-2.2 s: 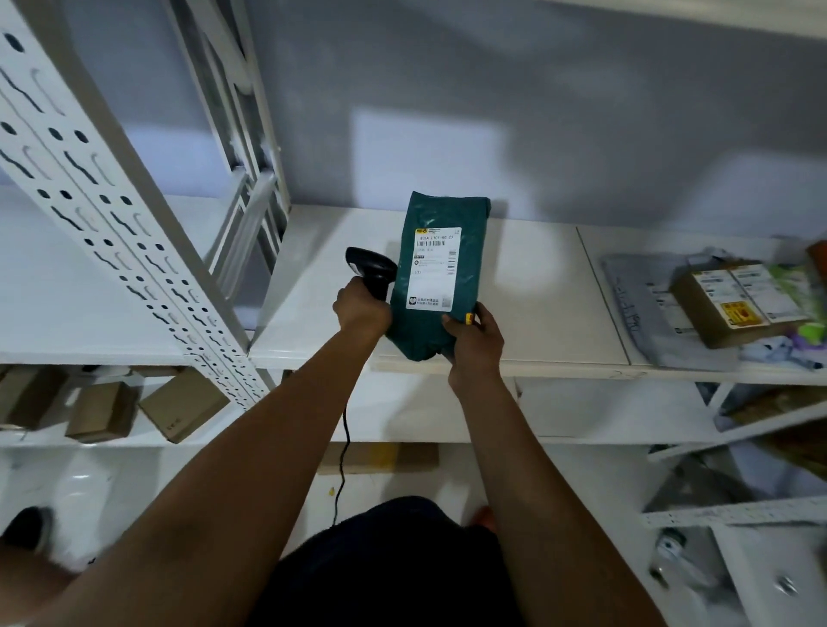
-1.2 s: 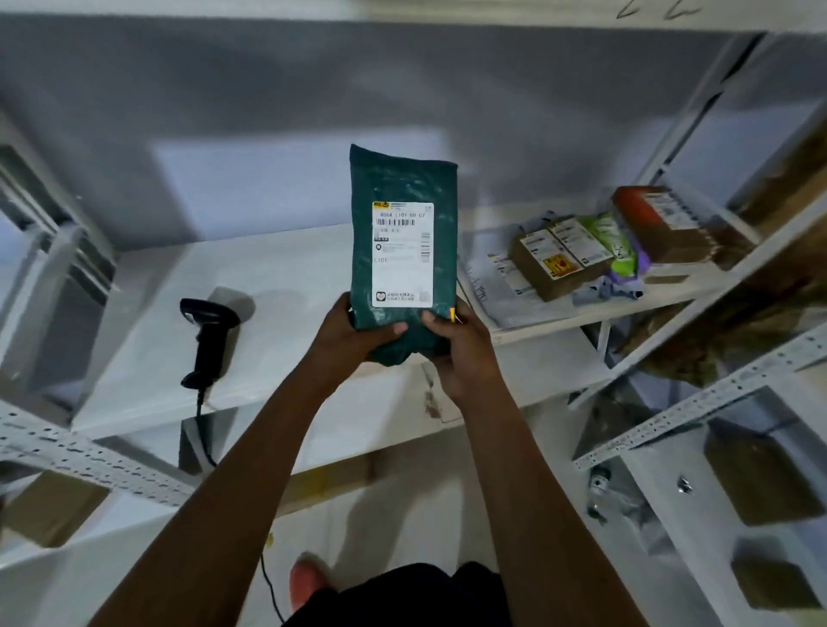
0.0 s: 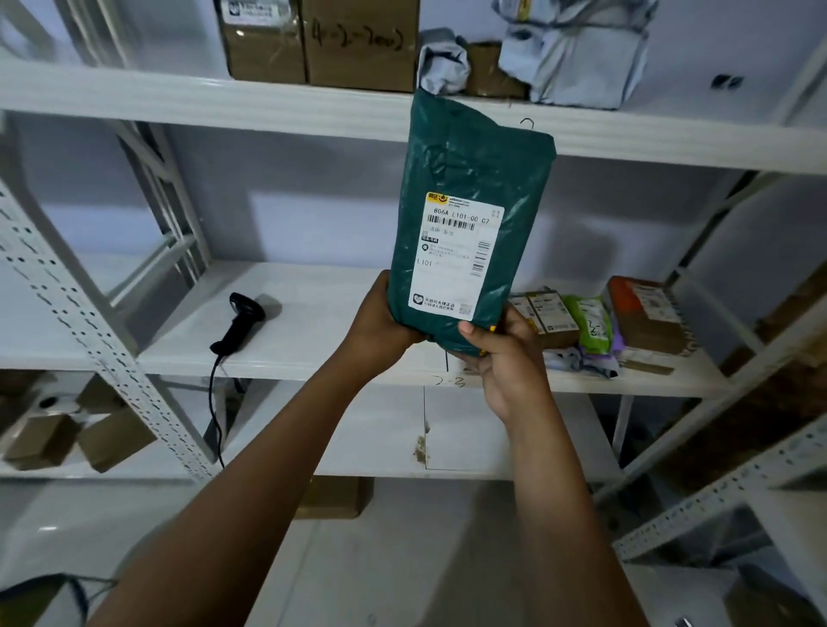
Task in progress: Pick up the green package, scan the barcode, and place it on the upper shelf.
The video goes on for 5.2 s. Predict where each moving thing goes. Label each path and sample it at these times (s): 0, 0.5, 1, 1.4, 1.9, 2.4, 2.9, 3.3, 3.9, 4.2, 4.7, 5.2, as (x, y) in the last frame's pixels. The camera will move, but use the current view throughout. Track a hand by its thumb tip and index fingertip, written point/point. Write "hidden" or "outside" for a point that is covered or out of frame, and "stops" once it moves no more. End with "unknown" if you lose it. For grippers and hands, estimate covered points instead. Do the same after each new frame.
green plastic package: (465, 225) (455, 121) outside outside (480, 1) (466, 38) (464, 65) (460, 71) (478, 62) (475, 63) (477, 61) (495, 47)
crumpled light gray mailer bag: (575, 13) (575, 13) (575, 13) (575, 13) (575, 13) (575, 13) (575, 13) (575, 13) outside outside outside outside
left hand: (436, 330)/(420, 281) (427, 255)/(401, 195) outside outside outside outside outside/(431, 5) outside/(429, 15) outside/(439, 10) outside/(437, 11) outside/(436, 8) outside
right hand: (455, 330)/(466, 294) (458, 227)/(468, 197) outside outside outside outside outside outside/(482, 10) outside/(547, 11) outside outside outside

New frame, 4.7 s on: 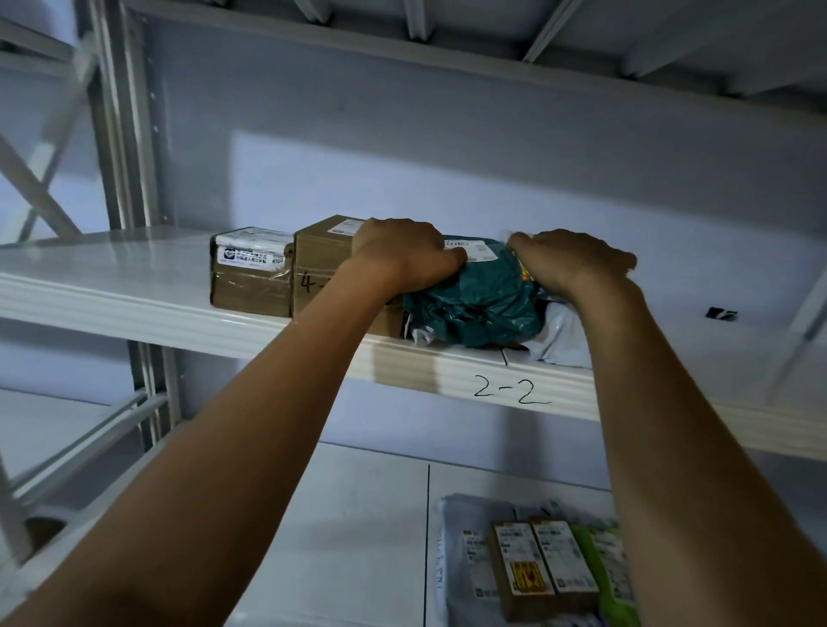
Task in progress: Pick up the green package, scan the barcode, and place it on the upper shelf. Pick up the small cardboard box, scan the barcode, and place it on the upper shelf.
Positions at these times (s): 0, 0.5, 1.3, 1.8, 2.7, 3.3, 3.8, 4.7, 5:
green plastic package: (474, 292) (491, 295) (461, 300) hidden hidden hidden hidden hidden hidden
black barcode scanner: hidden (177, 508) (177, 508) (177, 508) (177, 508) (177, 508) (180, 518) (187, 499) (185, 486)
small cardboard box with yellow fragile sticker: (521, 566) (521, 566) (521, 566) (518, 560) (430, 514) (198, 472) (139, 499) (160, 474) (160, 459)
crumpled light gray mailer bag: (549, 265) (615, 281) hidden hidden hidden hidden hidden hidden hidden
left hand: (462, 247)/(434, 260) (472, 259)/(462, 265) (492, 486)/(482, 512) (509, 600)/(485, 580) (422, 533)/(422, 545) (175, 513)/(186, 507) (117, 534)/(114, 520) (138, 506)/(129, 492) (137, 489)/(129, 474)
right hand: (519, 232)/(541, 251) (521, 251)/(513, 251) (546, 477)/(549, 505) (534, 576)/(552, 581) (433, 552)/(452, 557) (205, 503)/(200, 513) (151, 535)/(166, 551) (150, 521)/(158, 526) (145, 511)/(158, 504)

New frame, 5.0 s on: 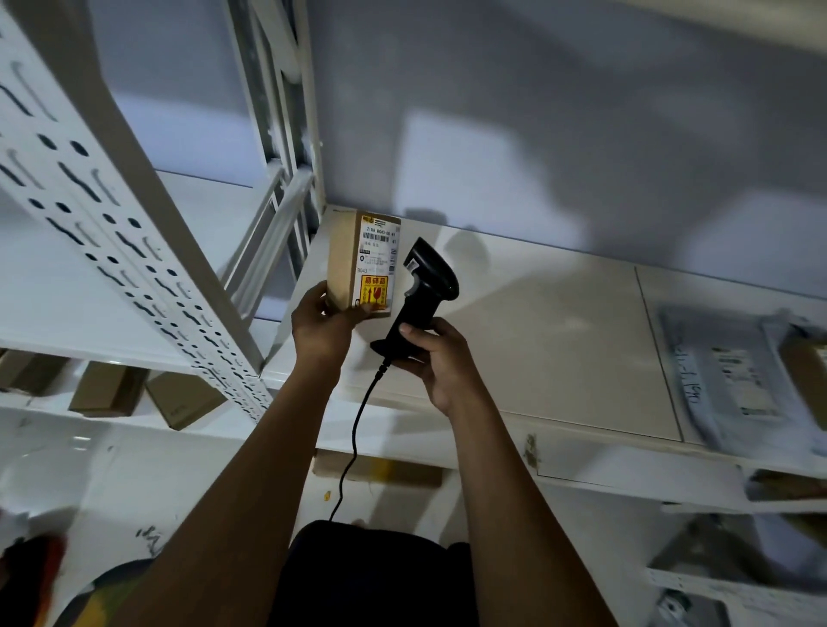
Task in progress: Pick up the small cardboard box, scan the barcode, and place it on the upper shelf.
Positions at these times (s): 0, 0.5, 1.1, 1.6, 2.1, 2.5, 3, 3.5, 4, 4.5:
black barcode scanner: (420, 300) (436, 312) (429, 314) (437, 310) (445, 317) (441, 319) (437, 317) (447, 314) (442, 319) (443, 324)
small cardboard box with yellow fragile sticker: (366, 264) (351, 255) (362, 258) (343, 257) (323, 256) (333, 257) (361, 256) (376, 260) (363, 265) (359, 269)
left hand: (373, 306)/(348, 285) (364, 298)/(335, 276) (370, 303)/(349, 277) (352, 304)/(333, 281) (344, 300)/(318, 284) (349, 302)/(319, 283) (367, 302)/(341, 281) (384, 304)/(352, 280) (371, 310)/(342, 287) (367, 314)/(340, 291)
right hand: (399, 333)/(403, 323) (404, 336)/(410, 329) (409, 310)/(412, 315) (412, 306)/(418, 310) (417, 319)/(423, 321) (412, 320)/(420, 324) (410, 316)/(414, 319) (422, 312)/(425, 315) (415, 319)/(419, 322) (416, 325)/(421, 326)

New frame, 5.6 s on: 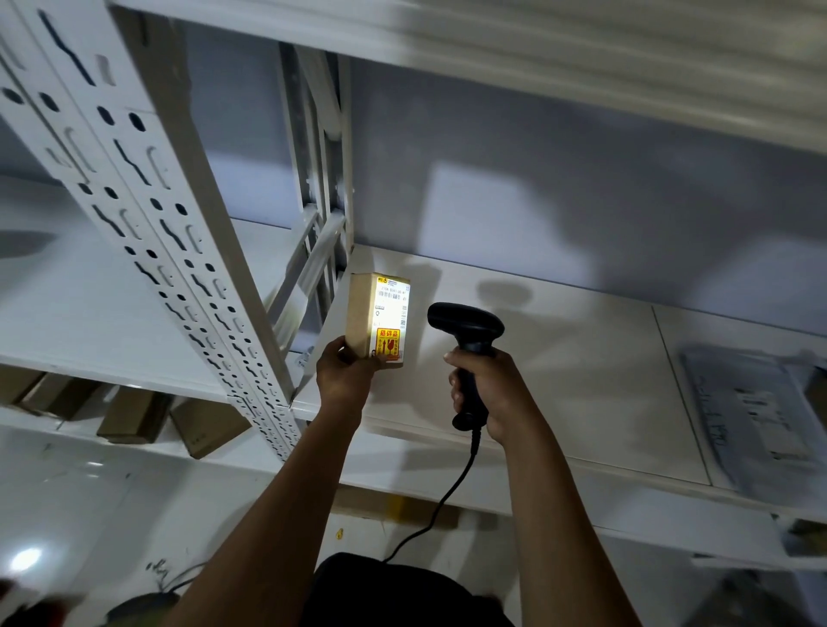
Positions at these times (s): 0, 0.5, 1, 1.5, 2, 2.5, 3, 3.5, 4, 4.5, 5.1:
black barcode scanner: (470, 359) (468, 354) (464, 353) (447, 379) (435, 367) stops
small cardboard box with yellow fragile sticker: (379, 319) (374, 320) (372, 318) (369, 316) (360, 314) (448, 307) (602, 322) outside outside outside outside
left hand: (385, 357)/(363, 338) (381, 361)/(361, 340) (380, 357)/(360, 338) (378, 353)/(357, 339) (369, 360)/(356, 343) (438, 351)/(433, 333) (581, 376)/(560, 346) outside outside outside outside
right hand: (446, 360)/(452, 361) (445, 353)/(451, 355) (443, 353)/(447, 354) (429, 382)/(434, 376) (430, 366)/(447, 372) (466, 344)/(466, 327) (616, 385)/(613, 354) outside outside outside outside

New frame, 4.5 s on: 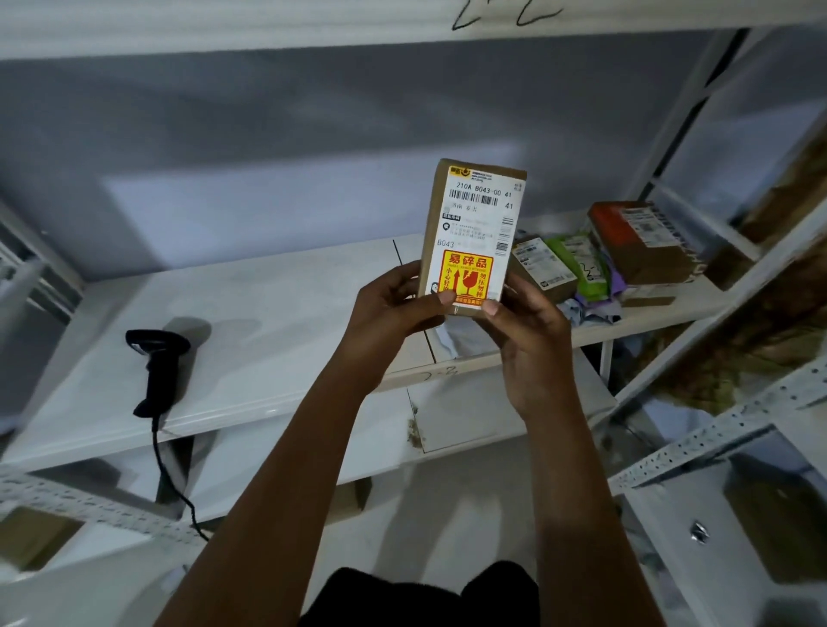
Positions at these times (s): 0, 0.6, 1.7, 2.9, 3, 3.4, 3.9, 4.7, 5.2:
small cardboard box with yellow fragile sticker: (473, 237) (677, 82) outside outside outside outside outside outside outside
left hand: (446, 296)/(435, 267) (660, 172)/(602, 124) outside outside outside outside outside outside outside
right hand: (487, 304)/(492, 266) (696, 177)/(683, 130) outside outside outside outside outside outside outside

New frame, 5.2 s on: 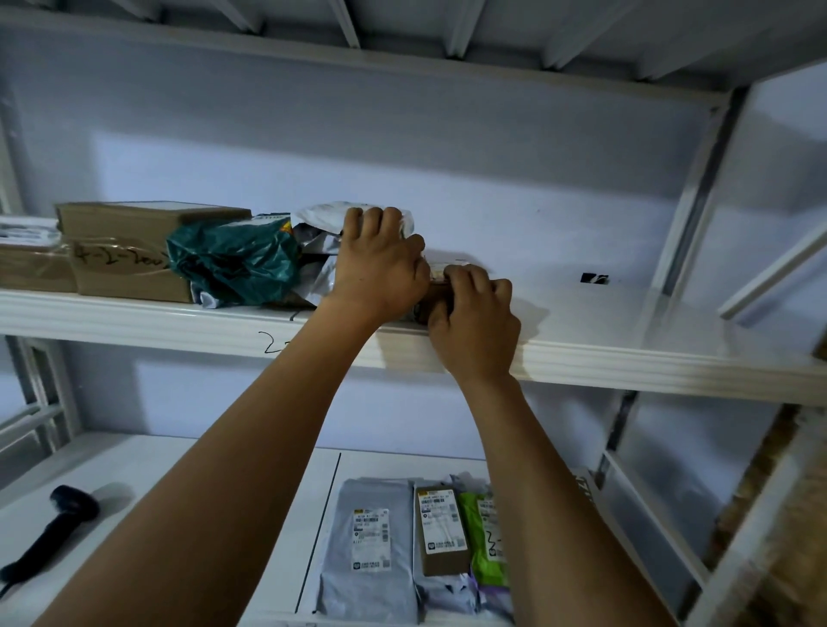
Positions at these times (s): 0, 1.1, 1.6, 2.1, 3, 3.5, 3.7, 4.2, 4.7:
black barcode scanner: (56, 533) (56, 533) (56, 533) (56, 533) (25, 523) outside outside stops
small cardboard box with white label: (442, 529) (441, 521) (396, 495) (68, 501) outside outside outside outside outside
left hand: (410, 264)/(394, 265) (431, 552)/(433, 536) (396, 531)/(388, 529) (63, 536)/(60, 541) outside outside outside outside outside
right hand: (445, 303)/(448, 279) (446, 551)/(451, 532) (408, 530)/(415, 518) (119, 527)/(134, 516) outside outside outside outside outside

